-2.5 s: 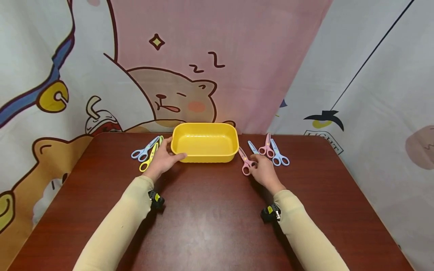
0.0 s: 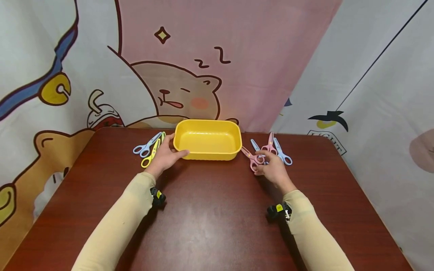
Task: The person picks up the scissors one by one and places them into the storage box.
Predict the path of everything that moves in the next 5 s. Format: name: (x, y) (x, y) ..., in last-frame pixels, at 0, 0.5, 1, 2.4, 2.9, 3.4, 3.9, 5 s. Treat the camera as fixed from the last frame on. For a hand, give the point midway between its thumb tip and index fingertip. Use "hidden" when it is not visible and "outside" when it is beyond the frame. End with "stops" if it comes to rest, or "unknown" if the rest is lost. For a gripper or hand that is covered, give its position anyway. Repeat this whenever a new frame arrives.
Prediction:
pink scissors: (252, 157) (254, 154) (257, 150) (249, 145) (245, 142) (240, 141) (235, 138) (227, 135)
right hand: (261, 160) (263, 158) (265, 155) (260, 148) (256, 146) (251, 144) (246, 140) (239, 137)

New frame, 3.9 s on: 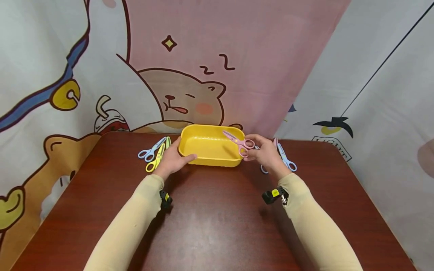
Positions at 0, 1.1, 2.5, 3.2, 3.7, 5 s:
pink scissors: (239, 143) (231, 139) (222, 139) (213, 140) (210, 141) (211, 151)
right hand: (250, 145) (243, 141) (233, 140) (225, 140) (223, 141) (221, 147)

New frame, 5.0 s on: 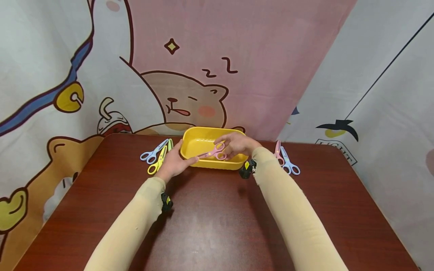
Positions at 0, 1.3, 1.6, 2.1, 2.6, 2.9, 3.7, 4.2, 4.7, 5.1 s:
right hand: (224, 149) (223, 150) (223, 149) (225, 148) (231, 148) (235, 148) (248, 145) (260, 147) (269, 154) (274, 158)

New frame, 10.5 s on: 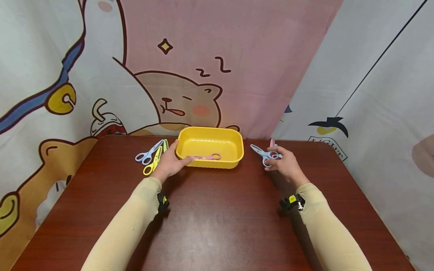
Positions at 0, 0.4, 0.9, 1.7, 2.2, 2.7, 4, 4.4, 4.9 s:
light blue scissors: (264, 154) (264, 152) (263, 149) (262, 147) (261, 146) (258, 144) (242, 141) (238, 141) (234, 140)
right hand: (271, 156) (271, 153) (271, 150) (271, 148) (270, 146) (269, 144) (252, 141) (249, 141) (244, 139)

